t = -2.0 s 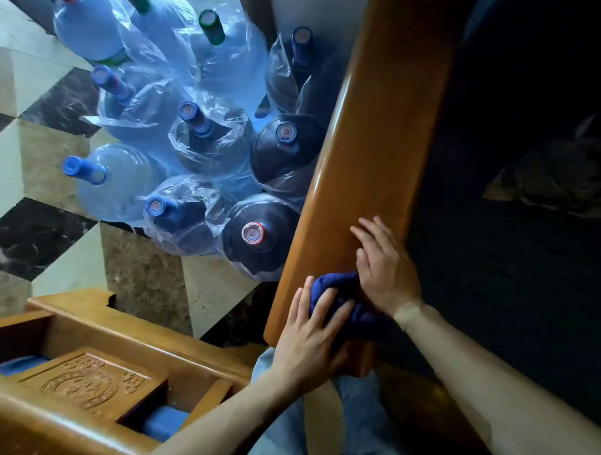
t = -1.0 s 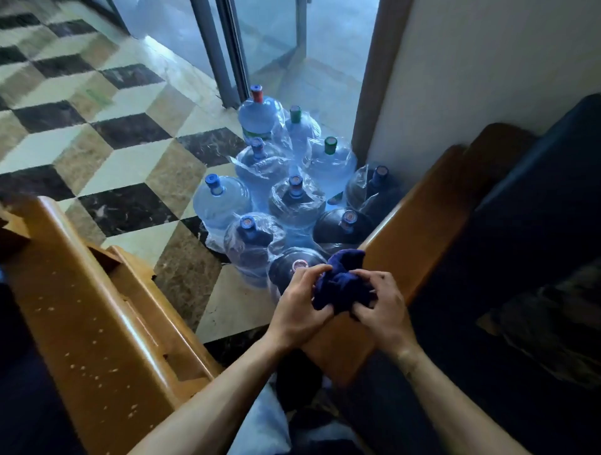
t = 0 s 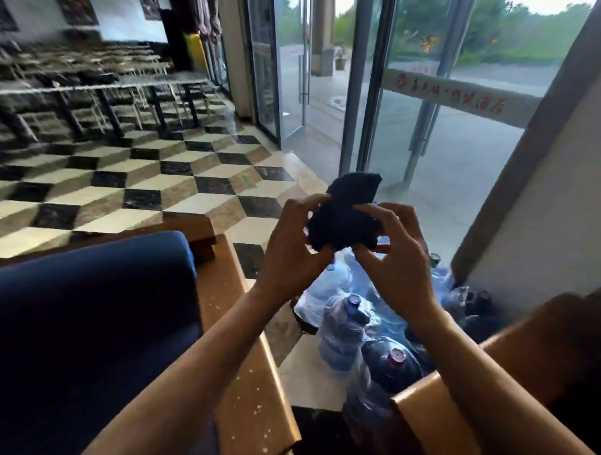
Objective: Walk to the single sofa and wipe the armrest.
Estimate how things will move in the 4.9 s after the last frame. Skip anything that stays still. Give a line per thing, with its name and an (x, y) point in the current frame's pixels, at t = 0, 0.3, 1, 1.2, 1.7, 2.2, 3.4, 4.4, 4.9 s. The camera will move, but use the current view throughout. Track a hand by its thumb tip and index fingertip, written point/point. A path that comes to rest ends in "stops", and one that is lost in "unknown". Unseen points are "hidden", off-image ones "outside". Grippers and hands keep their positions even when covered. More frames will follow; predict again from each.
blue cloth: (345, 214) (225, 234) (202, 264) (201, 286) (238, 407) (256, 433) (235, 313) (304, 432) (244, 437)
left hand: (328, 246)/(316, 202) (225, 266)/(199, 220) (208, 293)/(181, 258) (206, 316)/(179, 285) (239, 435)/(222, 403) (269, 449)/(256, 421) (247, 328)/(248, 322) (294, 425)/(293, 414) (254, 444)/(252, 429)
right hand: (347, 247)/(349, 210) (240, 262)/(237, 225) (225, 286)/(213, 253) (224, 309)/(210, 277) (255, 424)/(240, 397) (271, 403)/(264, 383) (254, 383)/(263, 357) (272, 340)/(272, 334) (237, 349)/(238, 331)

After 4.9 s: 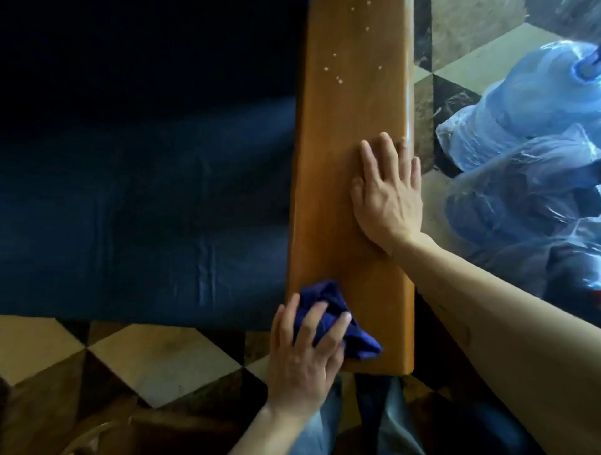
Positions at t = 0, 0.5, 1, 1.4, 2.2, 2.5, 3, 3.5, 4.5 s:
blue cloth: (331, 319) (297, 245) (318, 67) (354, 85) (400, 11) outside (416, 86) (371, 314) (418, 350)
left hand: (344, 340)/(345, 314) (302, 263)/(288, 235) (320, 72)/(307, 57) (351, 101)/(360, 86) (398, 30)/(408, 25) outside (413, 127)/(416, 122) (362, 381)/(396, 350) (407, 379)/(407, 320)
right hand: (360, 179)/(371, 144) (355, 175)/(366, 142) (353, 175)/(365, 144) (359, 172)/(363, 153) (383, 89)/(372, 57) (376, 87)/(376, 46) (440, 89)/(431, 91) (390, 324)/(391, 296) (430, 375)/(451, 338)

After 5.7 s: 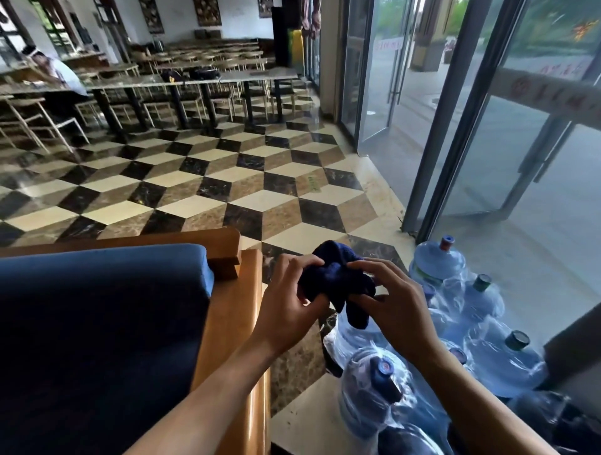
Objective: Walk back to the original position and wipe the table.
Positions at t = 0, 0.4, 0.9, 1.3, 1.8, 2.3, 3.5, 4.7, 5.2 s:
blue cloth: (336, 279) (313, 224) (286, 162) (291, 141) (295, 117) (270, 102) (216, 100) (148, 120) (99, 119)
left hand: (326, 291)/(320, 258) (304, 234)/(299, 208) (281, 170)/(276, 151) (287, 147)/(282, 131) (290, 121)/(287, 109) (267, 106)/(264, 96) (217, 106)/(208, 98) (152, 129)/(139, 116) (101, 126)/(85, 116)
right hand: (347, 298)/(346, 266) (321, 236)/(320, 212) (296, 176)/(293, 155) (299, 151)/(297, 135) (301, 124)/(300, 110) (277, 108)/(275, 97) (222, 104)/(216, 95) (155, 123)/(147, 114) (106, 120)/(95, 110)

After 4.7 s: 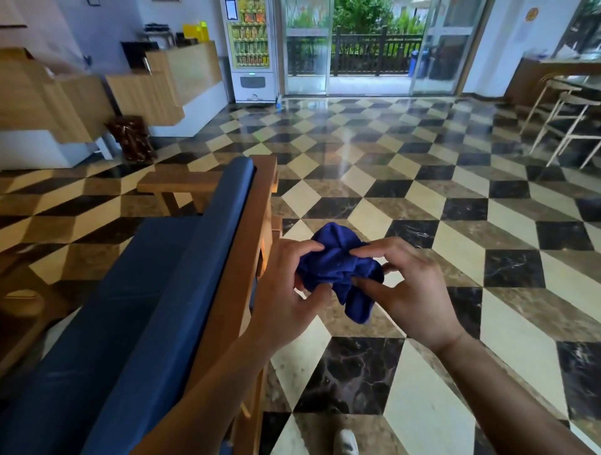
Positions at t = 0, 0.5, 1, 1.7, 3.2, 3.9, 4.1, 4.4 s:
blue cloth: (339, 267) (355, 186) (327, 139) (317, 109) (306, 74) (303, 67) (298, 67) (278, 67)
left hand: (324, 284)/(321, 246) (345, 197)/(340, 171) (319, 148)/(316, 131) (313, 112)/(311, 100) (304, 78)/(301, 71) (301, 72)/(297, 65) (295, 72)/(292, 64) (278, 71)/(273, 64)
right hand: (355, 281)/(355, 255) (368, 193)/(365, 172) (335, 147)/(333, 130) (324, 113)/(323, 100) (310, 79)/(309, 69) (306, 70)/(305, 61) (301, 70)/(300, 62) (282, 70)/(279, 64)

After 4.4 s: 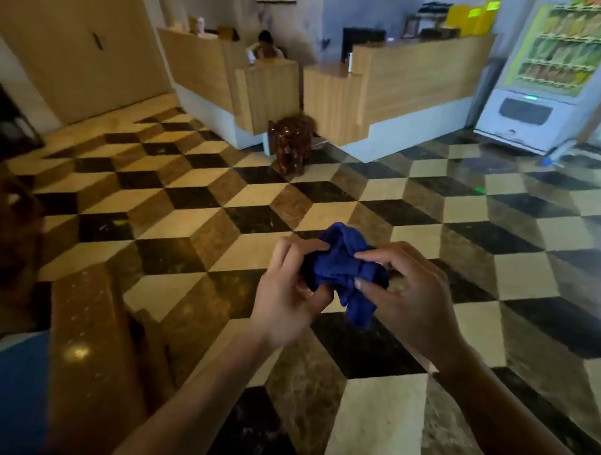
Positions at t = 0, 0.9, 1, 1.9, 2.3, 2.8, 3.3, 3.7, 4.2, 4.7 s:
blue cloth: (344, 267) (71, 228) (72, 216) (98, 129) (61, 114) (47, 100) (25, 89) outside outside outside
left hand: (330, 284)/(326, 246) (59, 239)/(43, 214) (62, 229)/(48, 205) (91, 135)/(79, 123) (54, 117)/(43, 106) (43, 104)/(32, 94) (22, 94)/(7, 85) outside outside outside
right hand: (359, 282)/(360, 257) (93, 231)/(84, 210) (92, 219)/(84, 201) (106, 130)/(101, 120) (71, 117)/(63, 105) (57, 103)/(51, 94) (32, 90)/(24, 84) outside outside outside

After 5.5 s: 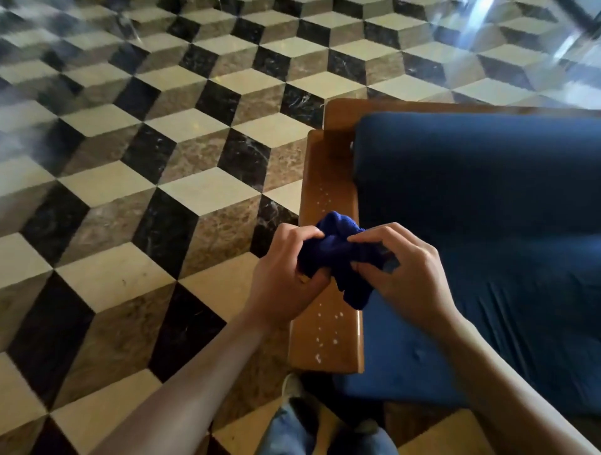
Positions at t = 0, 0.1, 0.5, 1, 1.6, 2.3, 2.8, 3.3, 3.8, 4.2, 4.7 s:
blue cloth: (340, 254) (339, 266) (327, 338) (335, 344) (335, 305) (346, 364) (340, 364) (323, 252) (342, 200) (330, 159) hidden
left hand: (328, 268)/(318, 234) (328, 276)/(318, 245) (323, 349)/(316, 326) (340, 359)/(339, 344) (333, 331)/(338, 317) (331, 366)/(347, 359) (334, 366)/(347, 354) (326, 257)/(331, 251) (330, 209)/(337, 202) (325, 170)/(325, 162) (315, 161)/(323, 178)
right hand: (356, 265)/(352, 243) (351, 272)/(347, 251) (335, 345)/(333, 329) (360, 291)/(362, 284) (361, 284)/(363, 278) (380, 287)/(380, 282) (349, 242)/(358, 229) (338, 227)/(349, 213) (334, 225)/(350, 211) (332, 228)/(347, 215) (332, 231)/(346, 217)

